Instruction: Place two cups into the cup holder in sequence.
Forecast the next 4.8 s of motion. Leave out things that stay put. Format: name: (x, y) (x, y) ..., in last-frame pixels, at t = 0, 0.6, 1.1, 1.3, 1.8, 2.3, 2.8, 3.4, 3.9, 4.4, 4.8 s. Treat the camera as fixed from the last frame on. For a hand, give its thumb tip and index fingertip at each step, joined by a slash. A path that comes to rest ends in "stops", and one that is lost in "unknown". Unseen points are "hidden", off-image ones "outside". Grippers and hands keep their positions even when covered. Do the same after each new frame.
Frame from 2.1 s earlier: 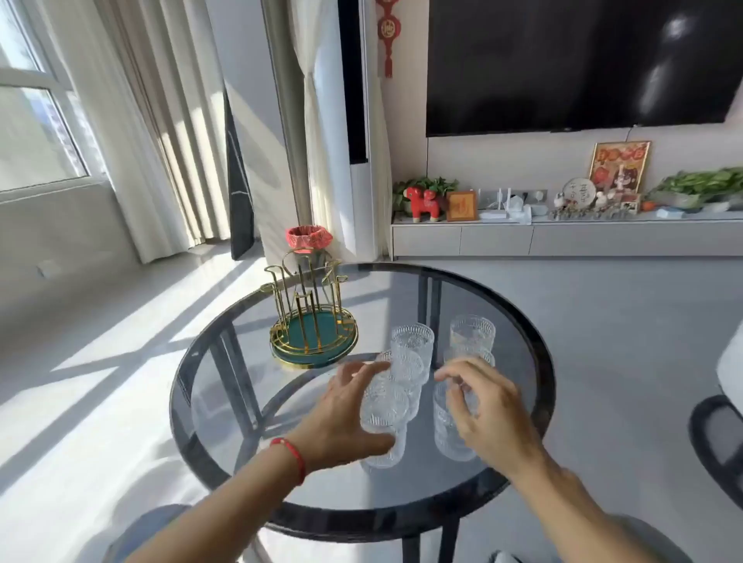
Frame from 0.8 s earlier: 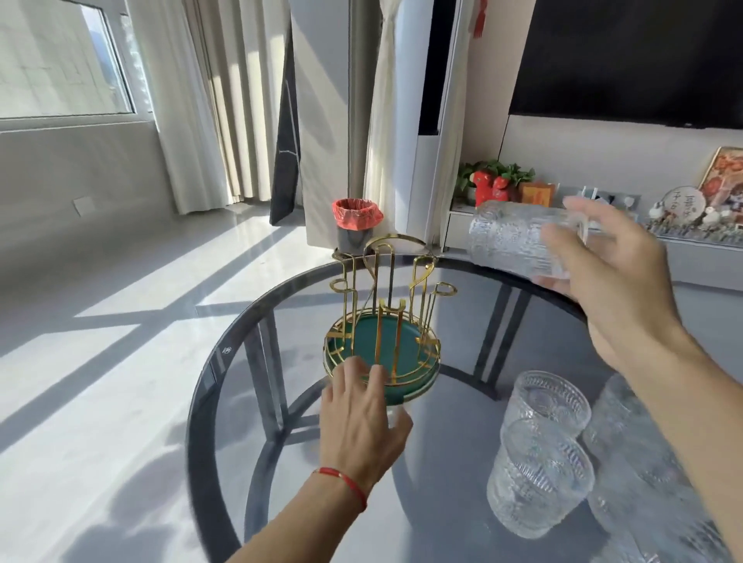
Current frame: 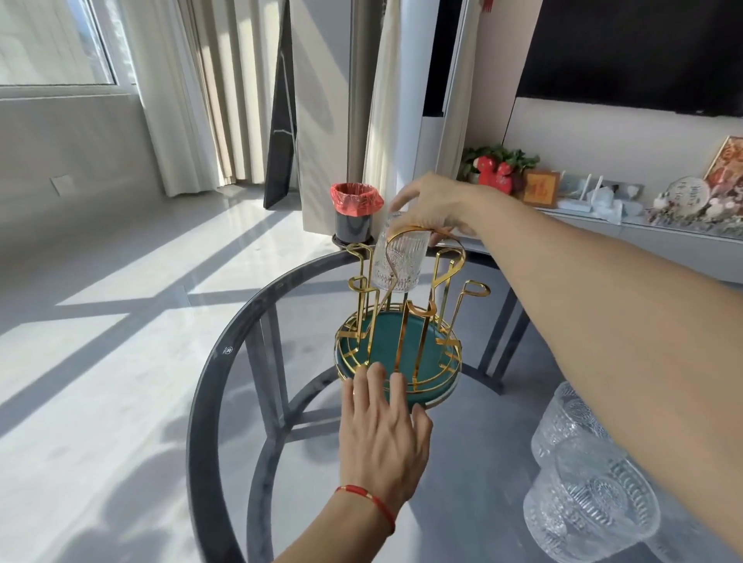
clear ribbed glass cup: (587, 501) (587, 501) (587, 501) (587, 501) (569, 497) (504, 413) (574, 275) (498, 238) (462, 261) (450, 281) (449, 285)
left hand: (413, 404)/(395, 394) (410, 402)/(398, 397) (419, 423)/(413, 394) (614, 531)/(552, 435) (625, 508)/(554, 407) (475, 361)/(490, 376) (441, 415)/(412, 396) (409, 395)/(410, 390) (405, 400)/(411, 391) (408, 398)/(411, 391) (414, 419)/(414, 382)
right hand: (385, 236)/(388, 219) (391, 246)/(383, 234) (526, 265)/(497, 252) (650, 375)/(616, 360) (699, 455)/(669, 436) (532, 428)/(540, 371) (593, 248)/(608, 237) (500, 221)/(524, 206) (461, 265)/(465, 217) (447, 289)/(445, 246) (529, 294)/(514, 273)

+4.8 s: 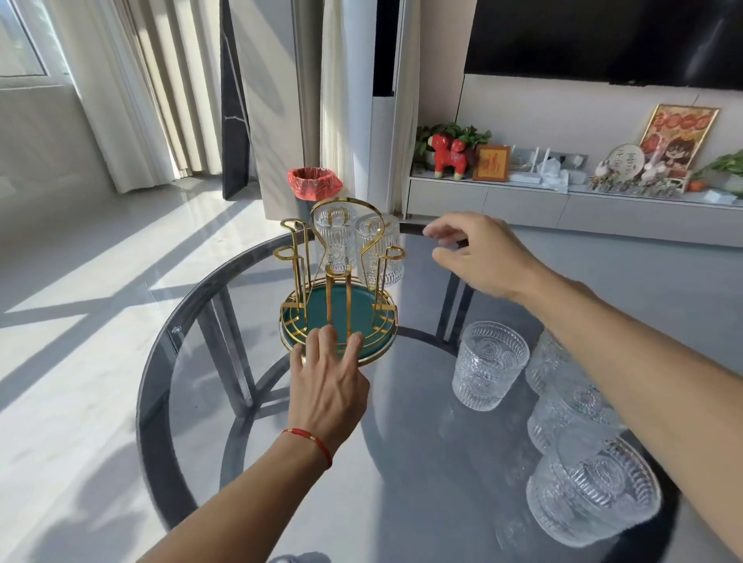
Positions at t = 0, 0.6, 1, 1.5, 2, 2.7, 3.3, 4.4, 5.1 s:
clear ribbed glass cup: (590, 488) (590, 488) (555, 485) (457, 406) (381, 223) (289, 211) (294, 251) stops
left hand: (349, 371)/(350, 340) (613, 545)/(572, 437) (599, 532)/(552, 420) (460, 407)/(439, 369) (330, 362)/(335, 339) (345, 386)/(345, 329) (347, 386)/(348, 329) (437, 427)/(435, 387) (503, 440)/(490, 404)
right hand: (437, 250)/(426, 233) (667, 463)/(651, 475) (633, 493)/(596, 490) (508, 426)/(485, 383) (397, 205)/(420, 164) (264, 188)/(288, 159) (286, 239)/(278, 209) (561, 398)/(576, 371) (554, 457)/(592, 399)

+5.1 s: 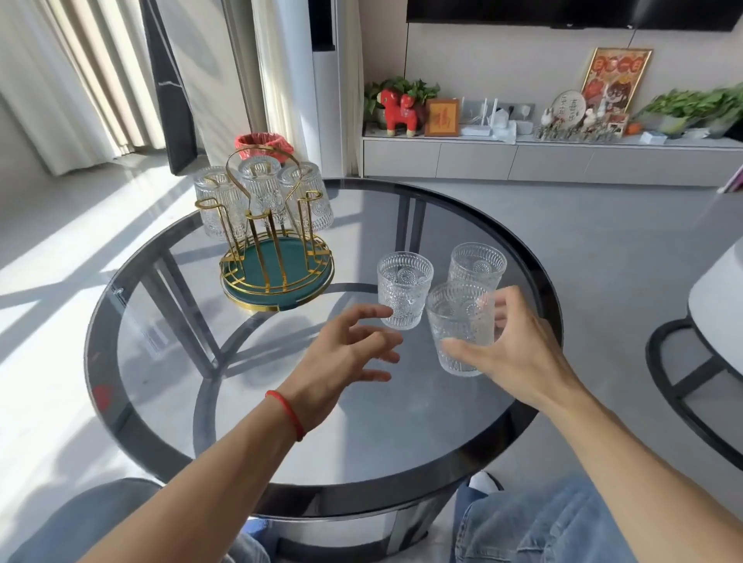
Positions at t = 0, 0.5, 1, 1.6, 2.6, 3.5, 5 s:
clear ribbed glass cup: (462, 329) (341, 289) (282, 220) (213, 201) (221, 232) stops
clear ribbed glass cup: (404, 290) (404, 290) (404, 290) (404, 290) (404, 290) (400, 289) (310, 193)
left hand: (399, 338)/(394, 315) (338, 280)/(328, 274) (298, 314)/(294, 289) (302, 330)/(280, 278) (319, 320)/(313, 281) (398, 326)/(389, 277) (311, 329)/(310, 289)
right hand: (442, 347)/(480, 303) (358, 300)/(362, 275) (283, 226)/(310, 185) (182, 189)/(205, 149) (302, 260)/(297, 213) (380, 307)/(414, 277) (300, 180)/(317, 151)

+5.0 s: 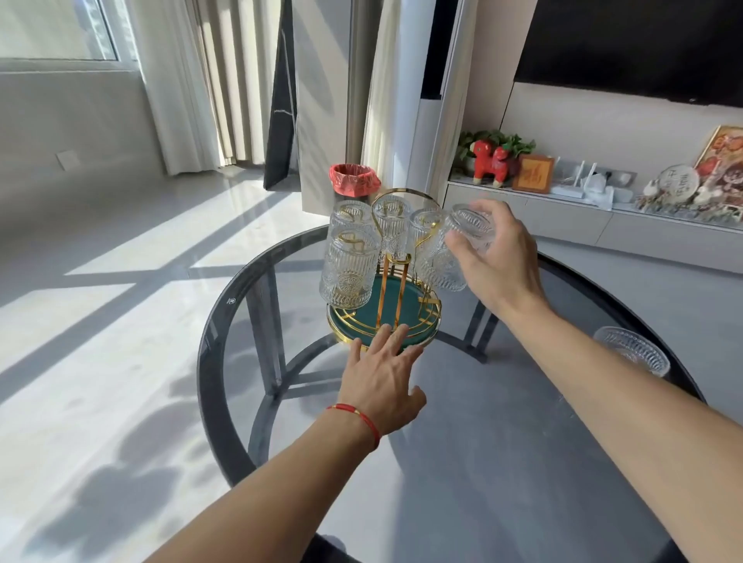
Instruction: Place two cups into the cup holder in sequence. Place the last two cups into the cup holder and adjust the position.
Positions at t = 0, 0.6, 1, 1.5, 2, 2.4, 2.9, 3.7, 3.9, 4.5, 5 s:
clear ribbed glass cup: (460, 247) (440, 273) (447, 276) stops
clear ribbed glass cup: (627, 358) (627, 358) (627, 358) (623, 367) (519, 367) (460, 363) (455, 288) (408, 250) (397, 276) (396, 287) (396, 287)
left hand: (419, 386)/(421, 340) (418, 379)/(421, 338) (428, 360)/(441, 344) (449, 361)/(462, 340) (526, 375)/(483, 317) (464, 346)/(442, 328) (386, 315)/(394, 327) (400, 380)/(396, 339) (400, 380)/(395, 340) (426, 386)/(425, 342) (430, 384)/(428, 341)
right hand: (451, 232)/(470, 204) (424, 272)/(453, 226) (484, 381)/(478, 321) (581, 362)/(666, 355) (491, 401)/(502, 341) (488, 349)/(471, 344) (461, 275)/(482, 246) (390, 232)/(404, 191) (379, 265)/(386, 223) (443, 255)/(436, 242) (438, 279)/(431, 243)

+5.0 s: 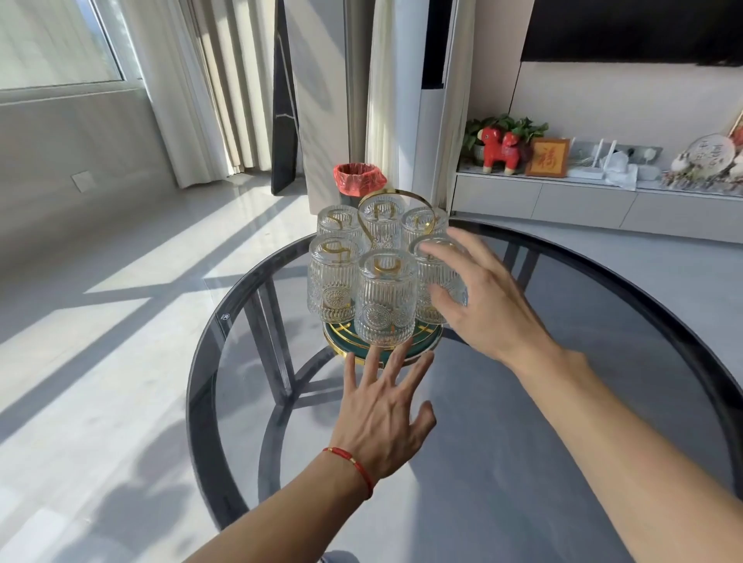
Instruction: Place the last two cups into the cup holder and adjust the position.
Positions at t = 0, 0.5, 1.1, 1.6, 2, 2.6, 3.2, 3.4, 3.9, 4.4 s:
left hand: (429, 400)/(427, 352) (427, 402)/(423, 355) (427, 398)/(420, 349) (425, 397)/(417, 351) (426, 399)/(420, 353) (426, 399)/(416, 360) stops
right hand: (431, 287)/(422, 247) (437, 269)/(449, 252) (437, 272)/(464, 234) (441, 264)/(462, 231) (462, 203)/(434, 223) (451, 172)/(427, 218) (445, 169)/(420, 211) (443, 170)/(418, 212) (423, 139)/(395, 186) (369, 137)/(373, 213)

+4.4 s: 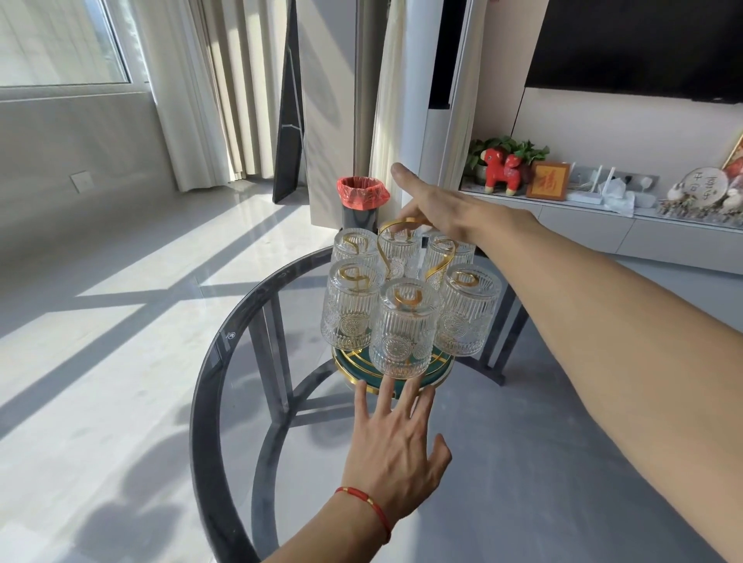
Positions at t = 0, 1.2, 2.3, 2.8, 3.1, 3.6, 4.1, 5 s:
clear ribbed glass cup: (399, 250) (396, 249) (368, 249) stops
right hand: (393, 164)/(390, 238) (381, 176)/(388, 217) (325, 185)/(340, 234) (323, 194)/(344, 229) unknown

